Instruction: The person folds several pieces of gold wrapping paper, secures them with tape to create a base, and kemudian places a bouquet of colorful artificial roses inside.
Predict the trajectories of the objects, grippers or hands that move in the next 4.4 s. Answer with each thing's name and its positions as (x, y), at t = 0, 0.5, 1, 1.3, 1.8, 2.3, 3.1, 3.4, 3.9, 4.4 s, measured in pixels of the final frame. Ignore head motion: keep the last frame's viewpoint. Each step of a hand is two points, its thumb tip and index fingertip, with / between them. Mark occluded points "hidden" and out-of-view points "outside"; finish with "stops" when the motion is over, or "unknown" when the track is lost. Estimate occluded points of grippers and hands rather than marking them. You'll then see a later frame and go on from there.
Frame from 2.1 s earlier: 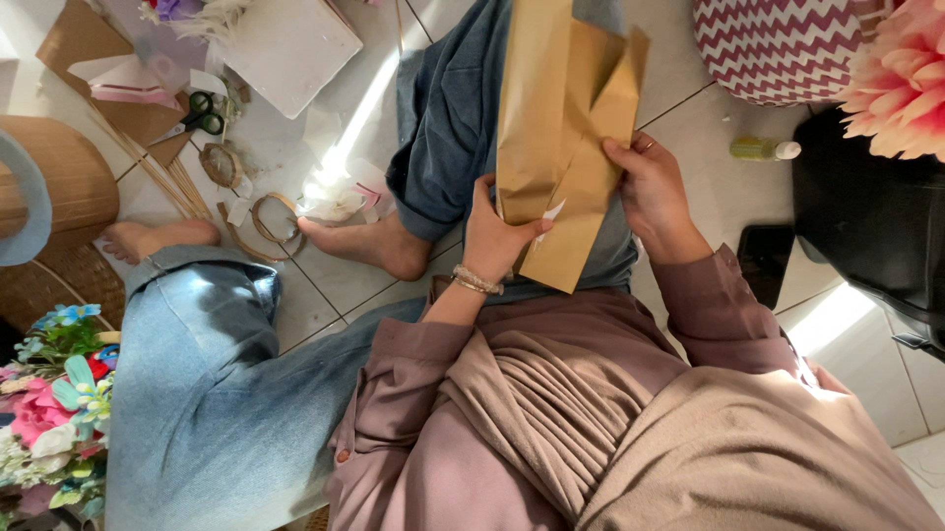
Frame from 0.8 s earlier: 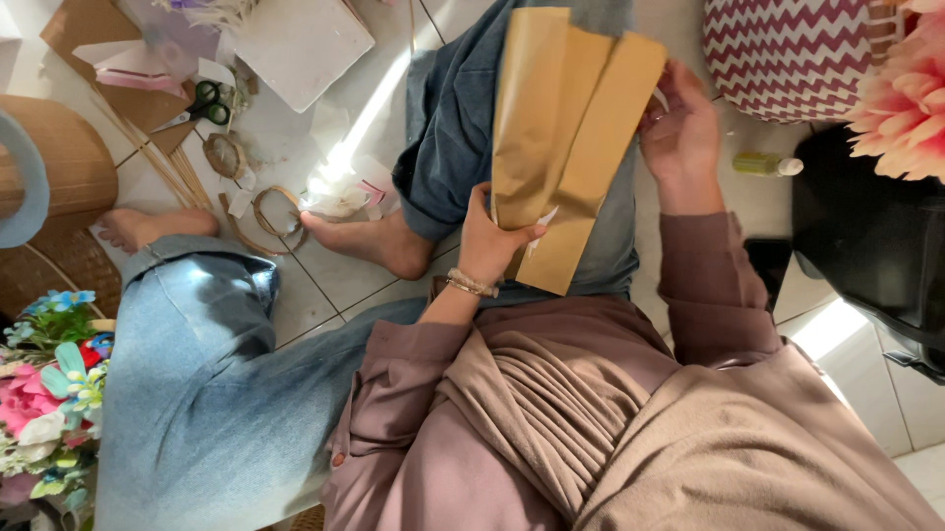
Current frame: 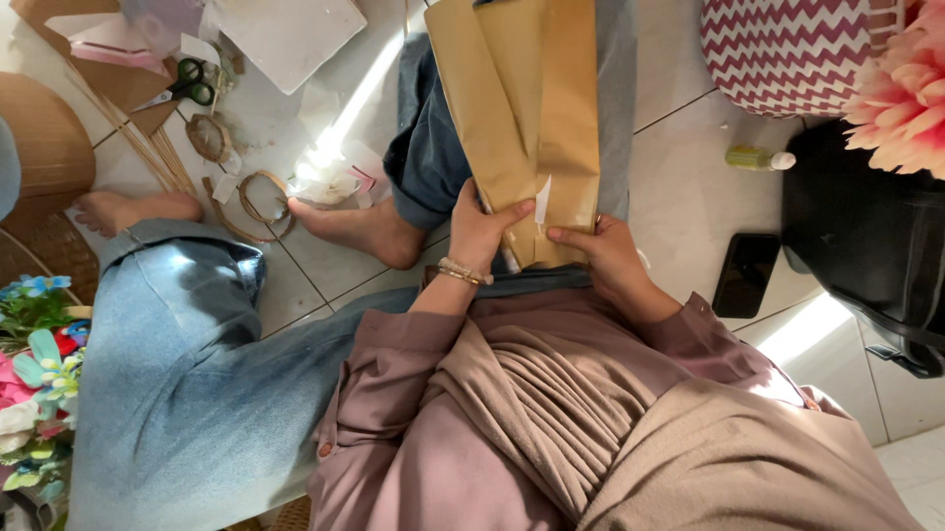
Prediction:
folded gold wrapping paper: (526, 125) (529, 124) (539, 123) (537, 127) (565, 120) (579, 116) (580, 116) (585, 116) (594, 119) (595, 119)
left hand: (538, 213)/(499, 188) (536, 209)/(499, 186) (547, 225)/(495, 188) (547, 228)/(496, 186) (548, 233)/(496, 193) stops
right hand: (542, 240)/(554, 225) (544, 243)/(558, 230) (559, 213)/(578, 209) (568, 208)/(579, 209) (556, 218)/(566, 214) (564, 194)/(577, 185) (597, 154)/(605, 157) (603, 146)/(614, 151) (623, 135)/(630, 133) (663, 106)/(672, 124)

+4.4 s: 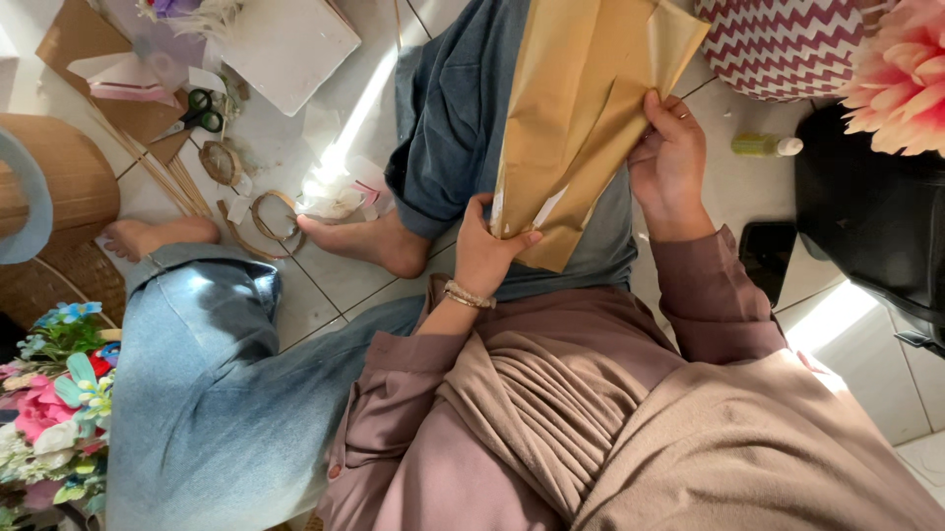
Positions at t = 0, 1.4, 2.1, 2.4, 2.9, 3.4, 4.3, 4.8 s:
folded gold wrapping paper: (585, 121) (581, 130) (572, 124) (565, 141) (559, 129) (540, 144) (549, 134) (551, 135)
left hand: (542, 243)/(500, 212) (535, 243)/(501, 214) (535, 241)/(503, 219) (553, 247)/(522, 204) (507, 154)/(495, 159) (537, 243)/(510, 214) (560, 237)/(534, 215) (573, 241)/(539, 206)
right hand: (654, 102)/(663, 120) (661, 86)/(658, 77) (677, 78)/(644, 88) (631, 119)/(642, 126) (627, 131)/(641, 130) (574, 236)/(583, 222) (554, 228)/(572, 221) (555, 223)/(573, 215)

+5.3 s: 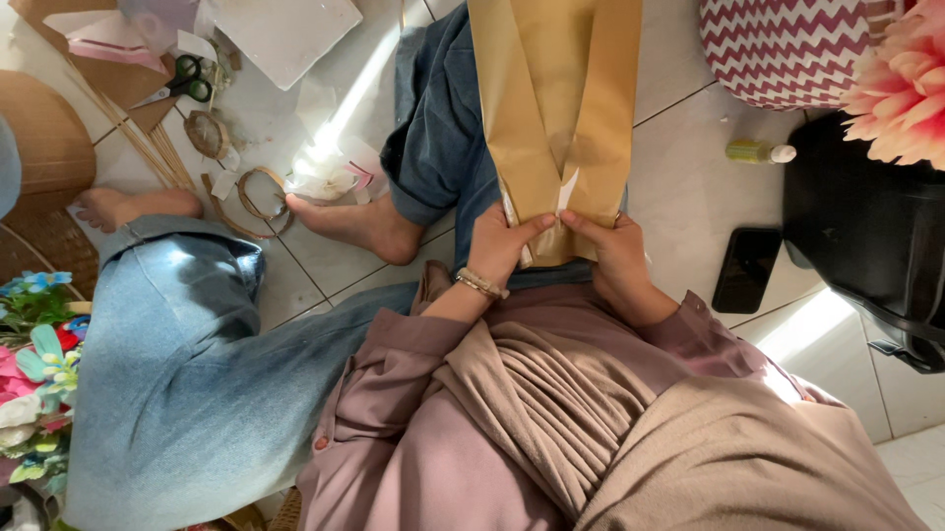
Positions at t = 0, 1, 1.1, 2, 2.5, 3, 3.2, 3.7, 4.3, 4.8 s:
left hand: (559, 226)/(541, 208) (551, 245)/(528, 217) (548, 246)/(525, 220) (541, 242)/(521, 224) (543, 241)/(521, 215) (550, 249)/(531, 226) (547, 246)/(528, 223) (543, 249)/(526, 227) (558, 228)/(534, 205) (521, 180)/(512, 191)
right hand: (559, 218)/(579, 210) (576, 172)/(602, 166) (611, 145)/(629, 147) (635, 101)/(639, 115) (614, 179)/(614, 175) (618, 116)/(623, 117) (618, 103)/(626, 110) (657, 39)/(663, 48) (558, 235)/(576, 227) (560, 241)/(576, 232)

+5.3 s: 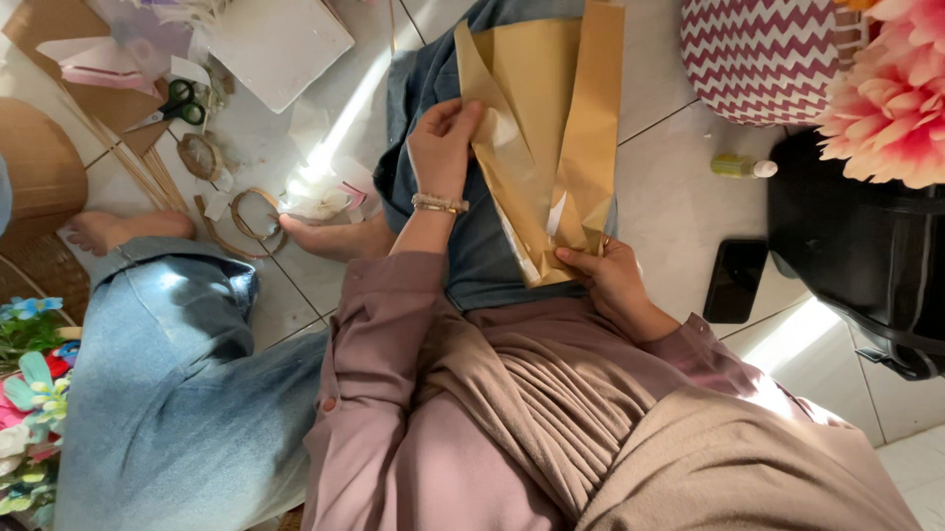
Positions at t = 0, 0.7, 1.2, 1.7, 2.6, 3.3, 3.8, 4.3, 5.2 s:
left hand: (482, 112)/(469, 111) (495, 184)/(485, 195) (544, 253)/(526, 246) (560, 258)/(533, 251) (551, 257)/(526, 237) (552, 260)/(524, 235) (549, 261)/(521, 234) (540, 260)/(512, 234) (533, 270)/(516, 245)
right hand: (552, 260)/(566, 248) (553, 254)/(568, 241) (544, 252)/(566, 248) (560, 230)/(572, 223) (559, 229)/(567, 228) (584, 206)/(592, 208) (586, 182)/(590, 187) (599, 148)/(606, 153) (635, 80)/(638, 77)

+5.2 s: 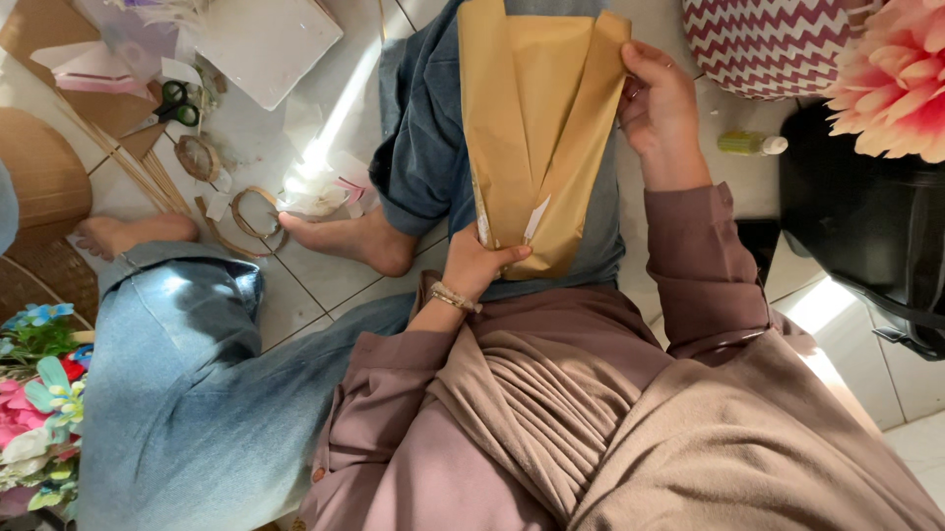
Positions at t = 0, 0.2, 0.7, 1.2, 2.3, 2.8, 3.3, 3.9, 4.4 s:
folded gold wrapping paper: (537, 139) (532, 131) (375, 65) (219, 29) (219, 36) (236, 29) (256, 29) (251, 22) (231, 34)
left hand: (531, 260)/(514, 235) (526, 254)/(510, 226) (423, 174)/(391, 156) (320, 104)/(306, 106) (297, 103)/(286, 100) (303, 117)/(300, 110) (330, 114)/(313, 112) (329, 111)/(310, 108) (297, 93)/(287, 95)
right hand: (630, 57)/(633, 54) (643, 37)/(630, 33) (448, 145)/(455, 110) (297, 93)/(307, 73) (300, 108)/(310, 84) (312, 105)/(322, 80) (294, 74)/(302, 44) (287, 56)/(299, 33) (298, 91)/(307, 69)

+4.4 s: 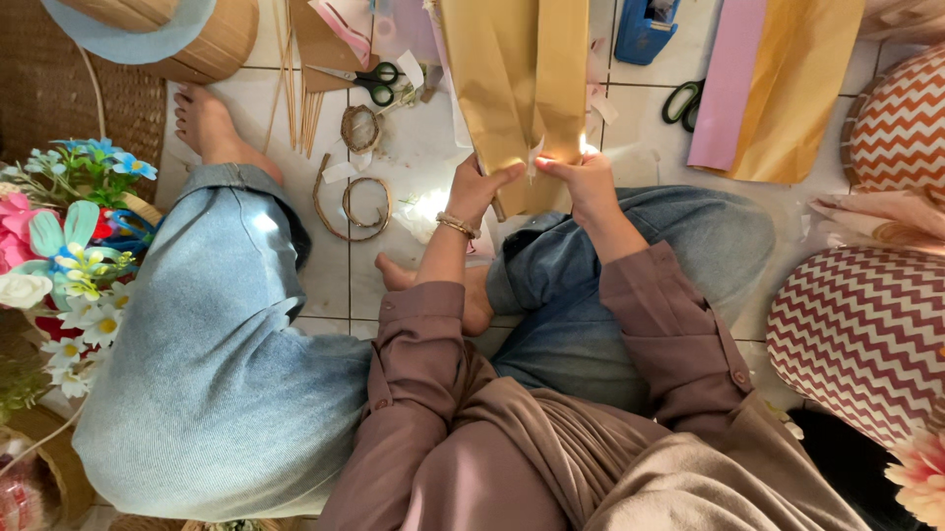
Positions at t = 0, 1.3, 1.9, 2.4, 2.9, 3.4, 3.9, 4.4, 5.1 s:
folded gold wrapping paper: (520, 100) (584, 102) (618, 94) (625, 98) (583, 94) (587, 105) (526, 67) stops
left hand: (536, 173)/(511, 160) (557, 197)/(531, 173) (570, 190)/(550, 166) (564, 196)/(549, 172) (542, 188)/(525, 167) (544, 198)/(527, 178) (526, 165)/(505, 153) (533, 162)/(514, 148) (536, 160)/(515, 145)
right hand: (530, 169)/(546, 159) (571, 135)/(585, 131) (633, 94)/(647, 89) (714, 56)/(719, 57) (691, 68)/(666, 61) (683, 45)/(696, 51) outside/(665, 7) (677, 19)/(682, 38) (663, 22)/(672, 39)

